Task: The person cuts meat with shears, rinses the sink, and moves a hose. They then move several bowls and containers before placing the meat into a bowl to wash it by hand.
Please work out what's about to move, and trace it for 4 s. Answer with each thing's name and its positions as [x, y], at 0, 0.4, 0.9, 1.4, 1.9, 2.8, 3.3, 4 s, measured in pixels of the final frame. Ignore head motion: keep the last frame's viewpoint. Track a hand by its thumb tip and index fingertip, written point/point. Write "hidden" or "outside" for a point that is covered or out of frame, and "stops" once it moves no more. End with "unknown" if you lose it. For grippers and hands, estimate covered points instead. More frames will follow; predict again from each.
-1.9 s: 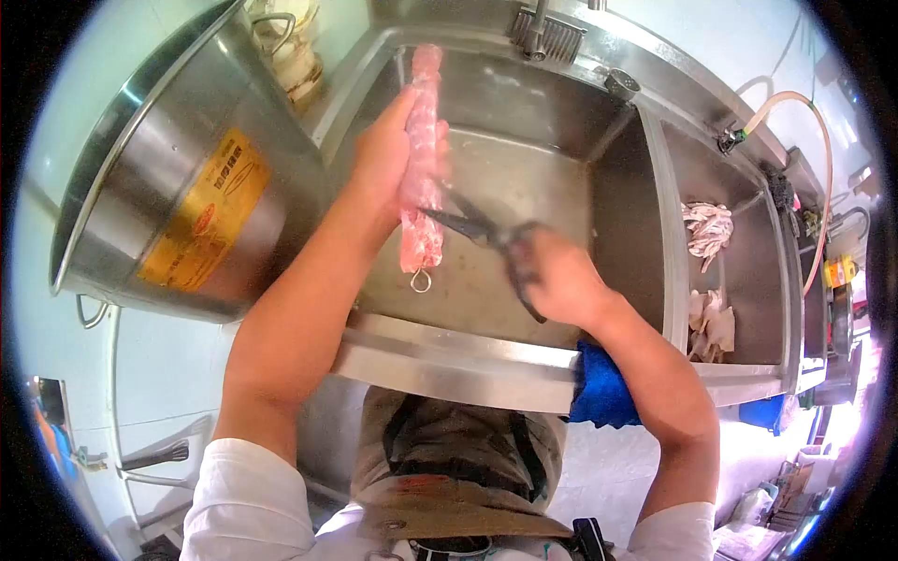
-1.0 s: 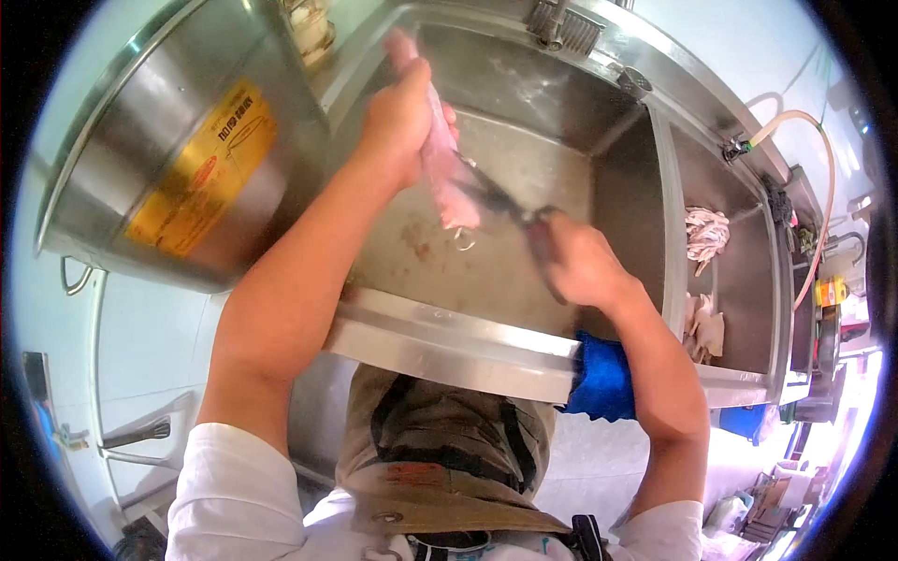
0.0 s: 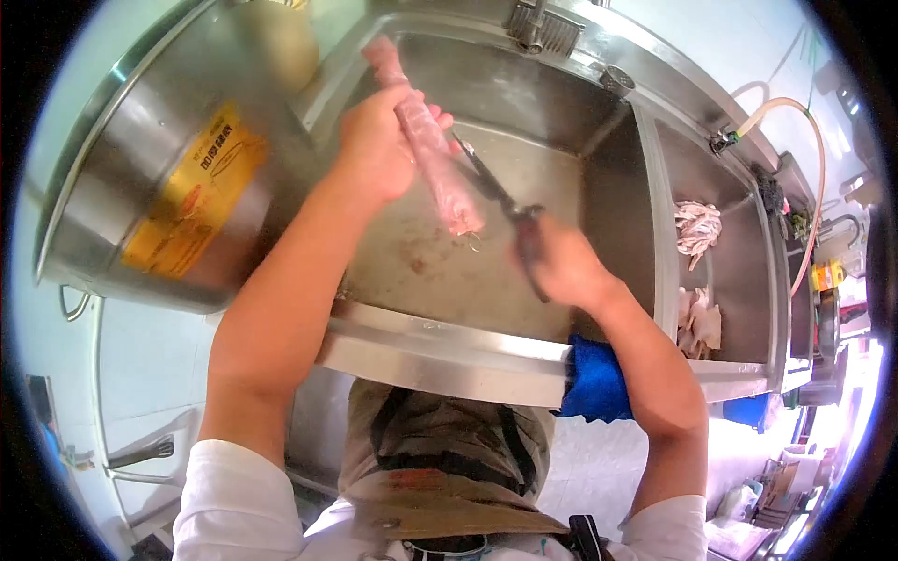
long pink piece of meat: [424, 136] [420, 144] [420, 150] [420, 147] [437, 155] [462, 222] [474, 248] [511, 101]
black kitchen shears: [511, 209] [495, 224] [492, 227] [491, 223] [498, 205] [564, 231] [556, 273] [552, 229]
left hand: [401, 74]/[423, 97] [399, 68]/[435, 105] [405, 72]/[435, 114] [404, 65]/[427, 113] [419, 72]/[447, 100] [491, 211]/[484, 203] [499, 215]/[480, 198] [518, 84]/[507, 62]
right hand: [527, 249]/[532, 234] [528, 259]/[537, 235] [517, 249]/[533, 241] [514, 247]/[525, 235] [520, 242]/[534, 227] [573, 257]/[579, 259] [571, 295]/[573, 298] [573, 262]/[575, 259]

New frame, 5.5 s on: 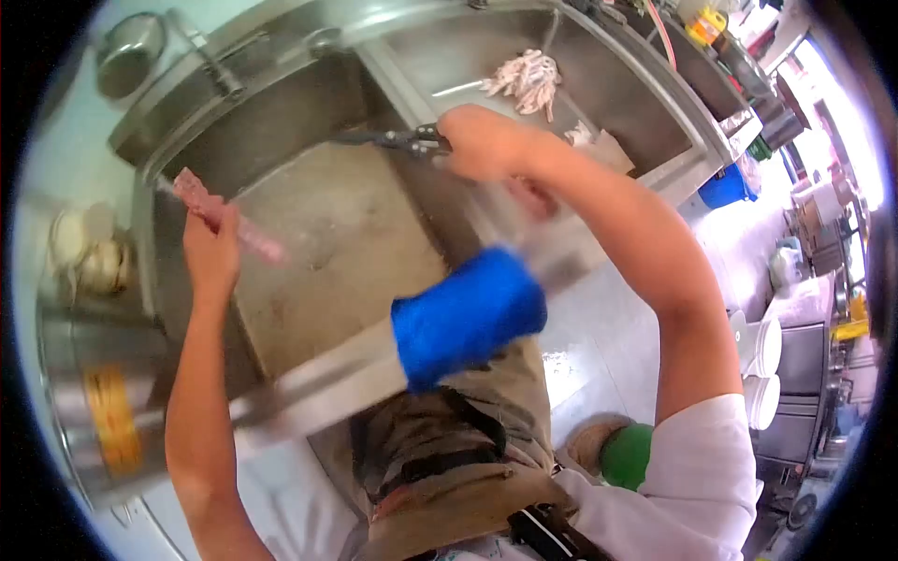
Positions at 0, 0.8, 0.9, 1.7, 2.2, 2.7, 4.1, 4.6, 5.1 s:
long pink piece of meat: [229, 219] [485, 193] [483, 186] hidden hidden hidden hidden hidden hidden
black kitchen shears: [408, 140] [669, 123] [676, 121] [571, 128] [556, 130] [556, 140] [570, 163] [563, 149] [561, 150]
left hand: [222, 205]/[216, 198] [492, 193]/[480, 190] [497, 186]/[486, 181] [326, 243]/[318, 239] [310, 242]/[305, 240] [322, 241]/[321, 235] [335, 250]/[329, 249] [327, 246]/[319, 239] [331, 240]/[322, 239]
right hand: [450, 160]/[459, 147] [662, 137]/[658, 143] [675, 136]/[670, 141] [565, 152]/[565, 156] [549, 153]/[551, 158] [549, 163]/[549, 169] [582, 156]/[555, 192] [557, 166]/[556, 179] [554, 169]/[555, 180]

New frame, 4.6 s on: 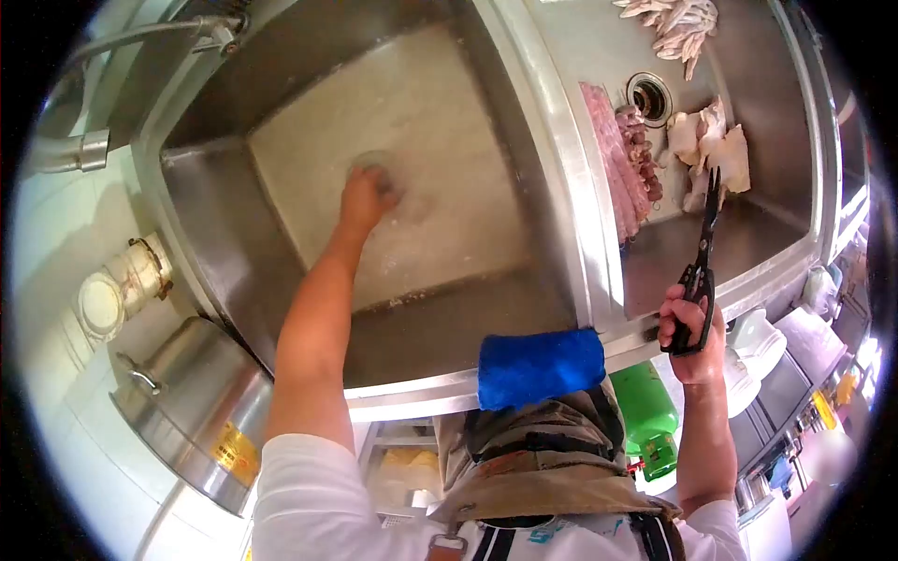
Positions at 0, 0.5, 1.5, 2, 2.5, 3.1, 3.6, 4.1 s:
black kitchen shears: [700, 269] [699, 271] [706, 254] [723, 275] [662, 270] [370, 213] [285, 210] [340, 180]
round metal drain stopper: [375, 180] [379, 179] [360, 187] [165, 53] [228, 165] [257, 205] [249, 240] [248, 207]
gooseneck faucet handle: [222, 36] [222, 36] [222, 36] [213, 34] [210, 39] [206, 46] stops
left hand: [396, 193]/[385, 181] [401, 183]/[389, 178] [350, 188]/[340, 177] [193, 89]/[187, 37] [253, 151]/[259, 140] [263, 150]/[294, 157] [268, 195]/[284, 182] [296, 153]/[303, 127]
right hand: [681, 300]/[674, 291] [677, 305]/[672, 294] [684, 291]/[680, 278] [692, 322]/[688, 301] [626, 337]/[622, 317] [408, 270]/[385, 267] [295, 239]/[311, 245] [386, 249]/[410, 204]

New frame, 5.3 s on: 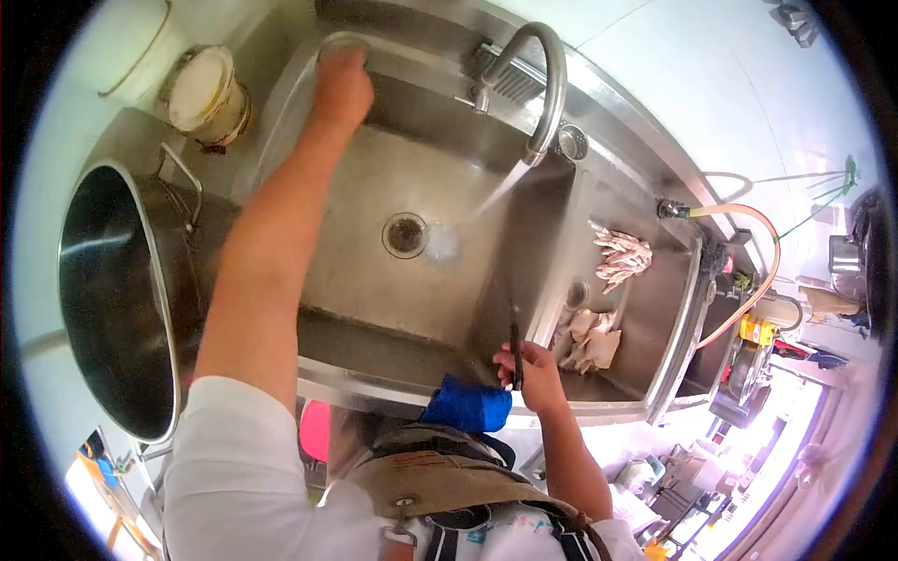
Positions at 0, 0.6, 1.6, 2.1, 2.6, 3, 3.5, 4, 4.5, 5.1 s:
black kitchen shears: [515, 349] [507, 360] [328, 531] outside [216, 550] hidden hidden hidden hidden hidden
cream hose with red stripe: [773, 234] [773, 234] [773, 234] [773, 234] [773, 234] [773, 234] [773, 234] [773, 234] [745, 302] [797, 352]
gooseneck faucet handle: [480, 100] [480, 100] [480, 100] [480, 100] [480, 100] [480, 100] [480, 100] [480, 100] [453, 87] [429, 87]
left hand: [363, 69]/[360, 54] [499, 354]/[490, 333] [327, 538]/[336, 525] outside [215, 550]/[212, 544] [228, 544]/[223, 534] [420, 416]/[411, 422] [428, 137]/[407, 130] [457, 102]/[431, 101] [427, 103]/[418, 86]
right hand: [505, 356]/[504, 350] [511, 387]/[516, 380] outside [457, 462]/[456, 454] [481, 432]/[482, 422] [503, 407]/[503, 398] [587, 398]/[586, 394] [682, 372]/[681, 373] [701, 336]/[703, 343] [778, 366]/[773, 372]

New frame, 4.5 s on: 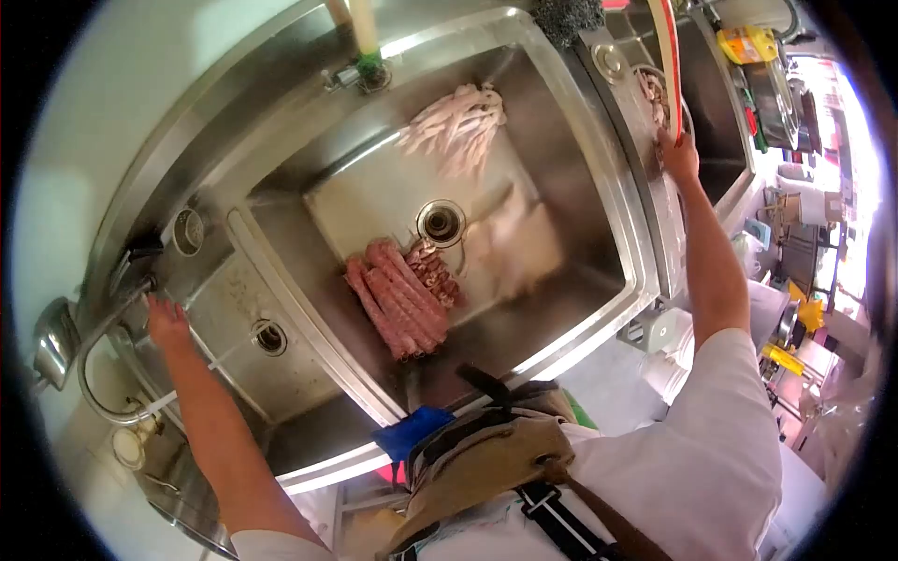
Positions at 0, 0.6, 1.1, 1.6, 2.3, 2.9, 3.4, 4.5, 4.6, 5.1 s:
cream hose with red stripe: [665, 49] hidden [667, 58] [517, 54] outside outside [290, 415] [215, 387] [214, 392] [206, 471]
left hand: [154, 301]/[157, 304] [162, 297]/[149, 302] [335, 68]/[329, 75] [296, 194]/[311, 212] [323, 369]/[337, 368] [292, 364]/[291, 371] [179, 367]/[179, 364] [250, 464]/[251, 458] [266, 459]/[267, 452] [328, 437]/[341, 434]
right hand: [661, 129]/[676, 132] [835, 178]/[828, 186] [543, 258]/[548, 277] [513, 277]/[511, 313] [271, 507]/[297, 519] [299, 467]/[287, 458] [240, 413]/[240, 402] [213, 461]/[224, 461] [217, 460]/[228, 456] [240, 449]/[256, 442]

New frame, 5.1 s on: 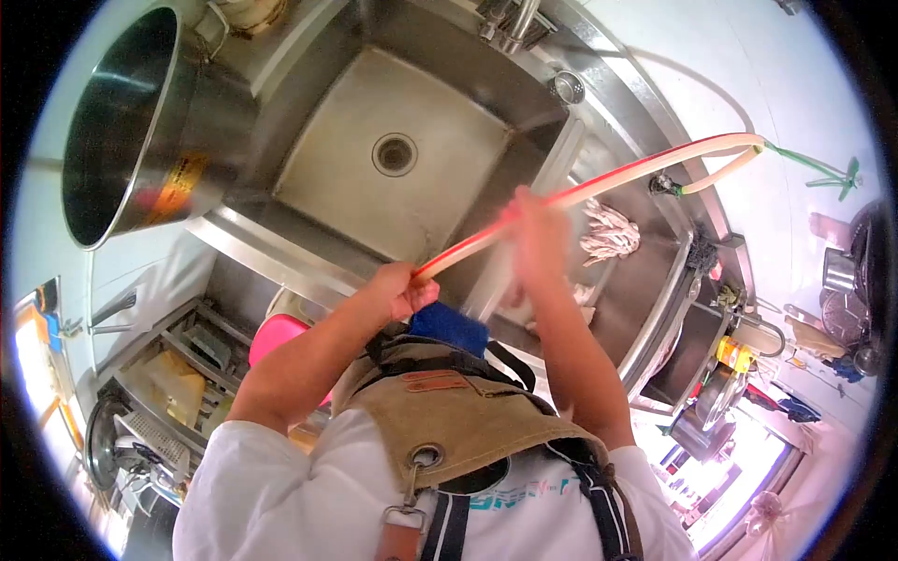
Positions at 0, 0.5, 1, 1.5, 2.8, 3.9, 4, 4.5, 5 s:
cream hose with red stripe: [610, 180] [653, 226] [657, 264] [655, 262] [549, 163] [529, 130] [529, 129] [535, 130] [541, 117]
left hand: [415, 269]/[427, 279] [478, 246]/[486, 258] [483, 199]/[482, 197] [472, 216]/[470, 202] [281, 222]/[275, 204] [309, 131]/[302, 126] [312, 135]/[312, 133] [295, 119]/[276, 96] [336, 43]/[331, 10]
right hand: [523, 188]/[514, 203] [554, 219]/[545, 228] [562, 230]/[550, 231] [534, 235]/[524, 235] [423, 157]/[405, 166] [429, 115]/[406, 114] [420, 124]/[396, 125] [426, 119]/[405, 116] [467, 96]/[447, 90]

